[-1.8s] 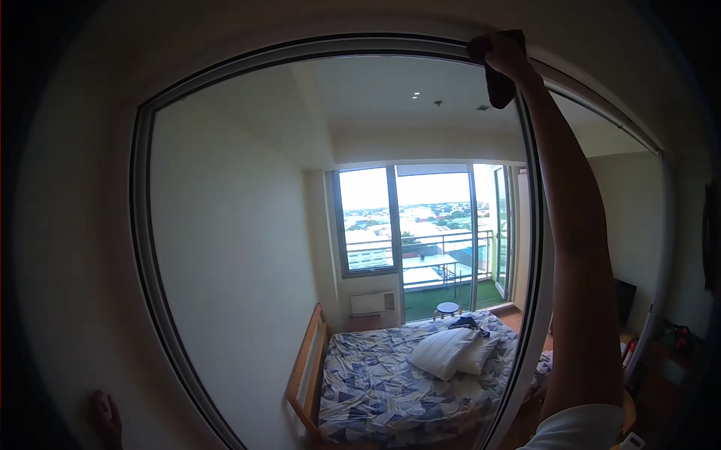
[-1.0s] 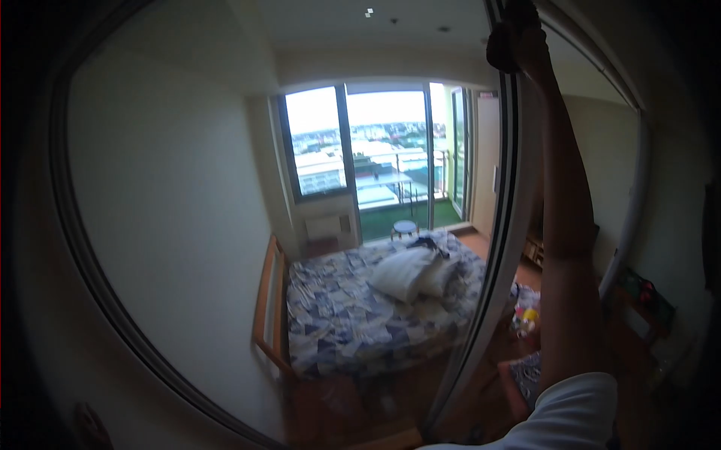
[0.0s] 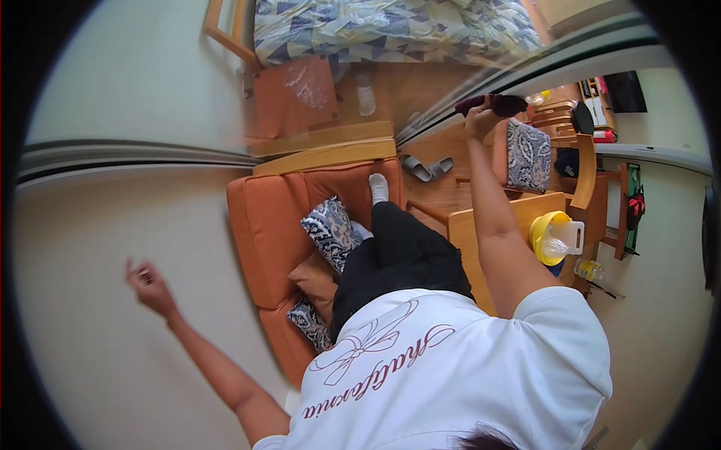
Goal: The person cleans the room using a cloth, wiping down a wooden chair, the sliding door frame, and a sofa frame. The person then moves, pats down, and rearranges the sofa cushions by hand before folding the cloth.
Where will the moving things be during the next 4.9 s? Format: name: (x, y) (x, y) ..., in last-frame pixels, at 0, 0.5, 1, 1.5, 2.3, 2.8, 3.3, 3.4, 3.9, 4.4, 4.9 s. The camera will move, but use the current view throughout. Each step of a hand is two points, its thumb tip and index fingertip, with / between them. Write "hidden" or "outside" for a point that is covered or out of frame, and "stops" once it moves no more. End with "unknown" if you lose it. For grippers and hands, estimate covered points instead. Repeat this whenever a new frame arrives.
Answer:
dark purple cloth: (496, 105) (470, 116) (535, 91) (496, 112) (451, 210) (453, 204) (446, 207) (445, 207) (447, 209) (451, 210) (455, 206)
left hand: (145, 259)/(141, 262) (281, 246)/(269, 233) (292, 250)/(281, 238) (337, 230)/(331, 216) (374, 248)/(364, 240) (370, 250)/(362, 243) (378, 228)/(372, 218) (399, 222)/(396, 210) (456, 240)/(455, 231) (455, 240)/(455, 233) (460, 237)/(459, 230)
right hand: (483, 90)/(496, 92) (459, 102)/(484, 104) (528, 74)/(554, 77) (493, 105)/(516, 102) (440, 215)/(438, 213) (443, 212)/(439, 209) (441, 213)/(439, 205) (442, 212)/(440, 204) (447, 212)/(445, 206) (451, 213)/(449, 206) (454, 210)/(454, 203)

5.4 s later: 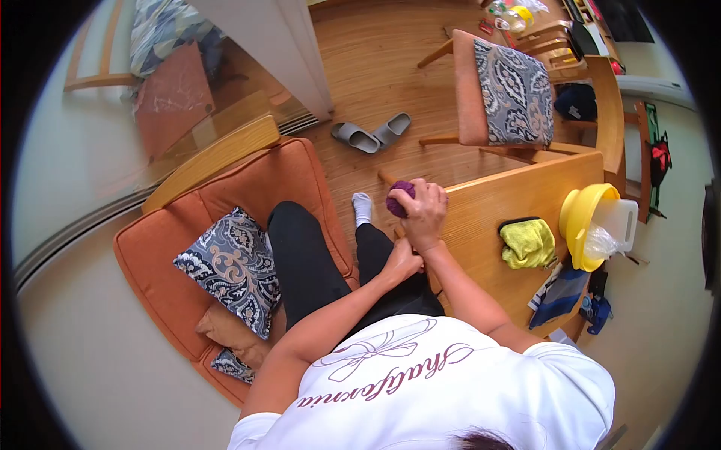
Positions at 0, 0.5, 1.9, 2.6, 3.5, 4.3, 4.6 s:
dark purple cloth: (400, 198) (398, 197) (407, 199) (403, 168) (332, 56) outside outside
left hand: (423, 251)/(422, 243) (421, 249)/(421, 236) (318, 229)/(313, 217) (266, 217)/(265, 214) (247, 180)/(258, 176) (252, 94)/(289, 73) (259, 95)/(300, 78)
right hand: (400, 201)/(392, 193) (402, 201)/(391, 190) (413, 196)/(404, 186) (401, 176)/(396, 156) (314, 40)/(314, 32) outside outside

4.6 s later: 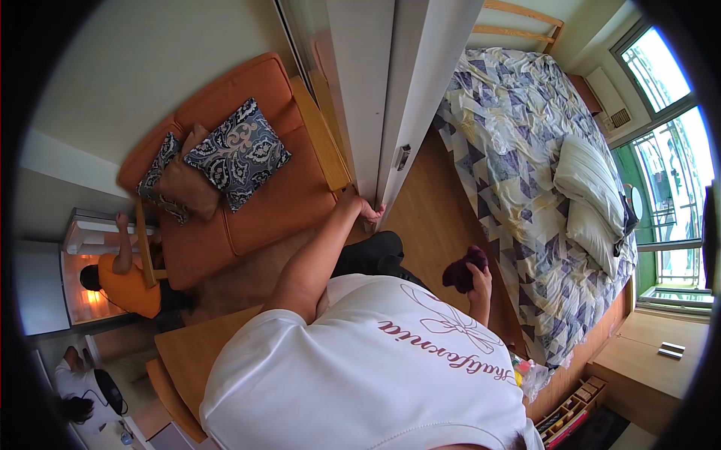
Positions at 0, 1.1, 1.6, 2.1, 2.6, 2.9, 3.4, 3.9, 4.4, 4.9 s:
dark purple cloth: (464, 270) (469, 213) (453, 225) (371, 246) (317, 178) (316, 145) (300, 101) (291, 70) (297, 87) (308, 120)
left hand: (360, 179)/(375, 207) (354, 175)/(371, 190) (362, 179)/(376, 192) (278, 163)/(284, 170) (268, 156)/(271, 160) (262, 125)/(263, 125) (264, 68)/(263, 47) stops
right hand: (468, 260)/(473, 251) (467, 203)/(470, 193) (450, 224)/(461, 216) (367, 247)/(371, 239) (323, 173)/(323, 162) (312, 154)/(315, 139) (299, 110)/(300, 97) (289, 73)/(287, 70) (295, 96)/(293, 85) (307, 133)/(306, 119)

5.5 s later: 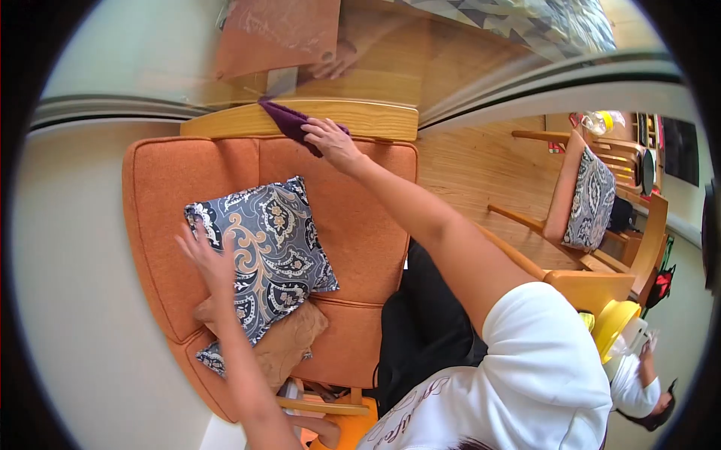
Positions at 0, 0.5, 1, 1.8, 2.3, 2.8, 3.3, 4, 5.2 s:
dark purple cloth: (295, 125) (238, 264) (379, 306) (382, 328) (379, 317) (385, 309) (369, 310) (373, 282) (374, 161)
orange sofa with wooden frame: (276, 276) (276, 276) (276, 276) (276, 276) (276, 276) (276, 276) (276, 276) (276, 276) (322, 268)
left hand: (226, 231)/(198, 216) (336, 301)/(315, 290) (355, 293)/(364, 278) (375, 318)/(379, 313) (374, 297)/(379, 295) (377, 289)/(382, 287) (350, 293)/(354, 289) (344, 282)/(348, 273) (500, 332)/(505, 330)
right hand: (311, 137)/(302, 131) (250, 250)/(239, 241) (438, 327)/(435, 305) (544, 301)/(553, 282) (546, 292)/(550, 276) (545, 286)/(549, 269) (542, 286)/(550, 264) (466, 185)/(460, 176) (369, 162)/(357, 141)

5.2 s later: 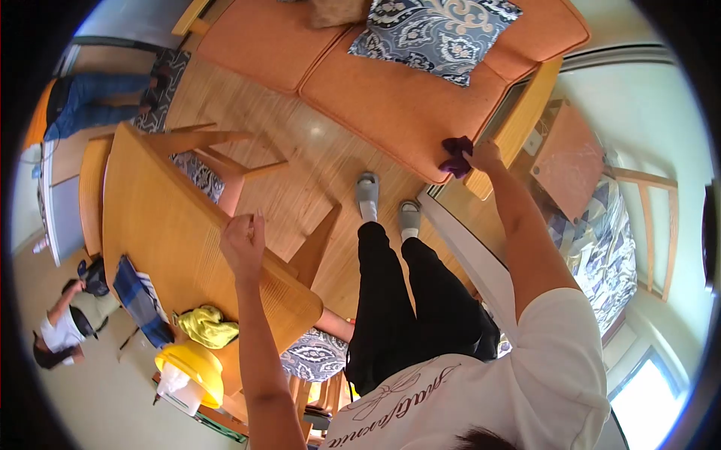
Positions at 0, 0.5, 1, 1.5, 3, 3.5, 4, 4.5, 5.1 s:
dark purple cloth: (457, 156) (455, 157) (449, 159) (396, 184) (514, 115) (519, 119) (521, 120) (552, 75) (560, 58)
orange sofa with wooden frame: (360, 56) (361, 63) (358, 52) (351, 68) (306, 58) (335, 55) (331, 41) stops
left hand: (257, 211)/(255, 219) (261, 211)/(255, 217) (261, 213)/(255, 218) (256, 214)/(254, 223) (262, 214)/(256, 228) (271, 215)/(263, 227) (275, 215)/(266, 226) (275, 214)/(268, 223) (465, 34)/(465, 25)
right hand: (462, 153)/(479, 155) (458, 151)/(474, 150) (454, 155)/(471, 153) (399, 183)/(415, 181) (532, 117)/(552, 105) (535, 117)/(551, 100) (535, 118)/(554, 104) (540, 85)/(548, 67) (563, 55)/(568, 49)

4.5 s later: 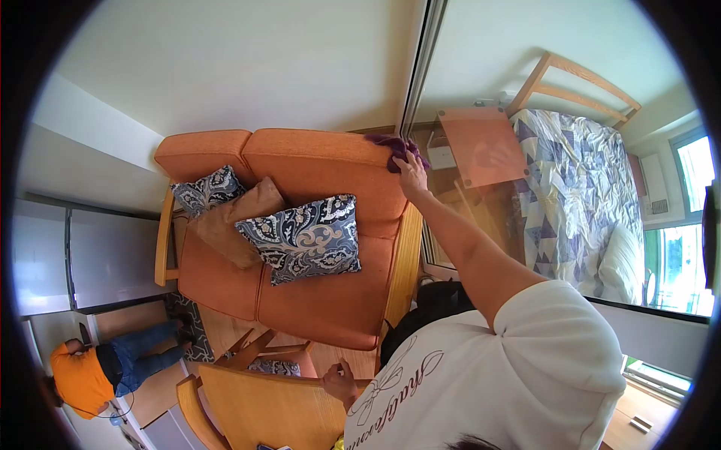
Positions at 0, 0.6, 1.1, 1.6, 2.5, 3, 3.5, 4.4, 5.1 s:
dark purple cloth: (400, 153) (395, 133) (402, 78) (396, 112) (390, 132) (398, 177) (392, 139) (399, 160) (406, 197)
left hand: (341, 357)/(341, 364) (341, 203)/(337, 197) (378, 120)/(373, 123) (366, 134)/(364, 130) (367, 139)/(364, 138) stops
right hand: (401, 168)/(394, 152) (395, 128)/(393, 118) (399, 87)/(402, 82) (395, 122)/(396, 117) (389, 137)/(390, 135) (400, 181)/(403, 177) (394, 147)/(396, 142) (401, 169)/(402, 166) (408, 201)/(411, 199)

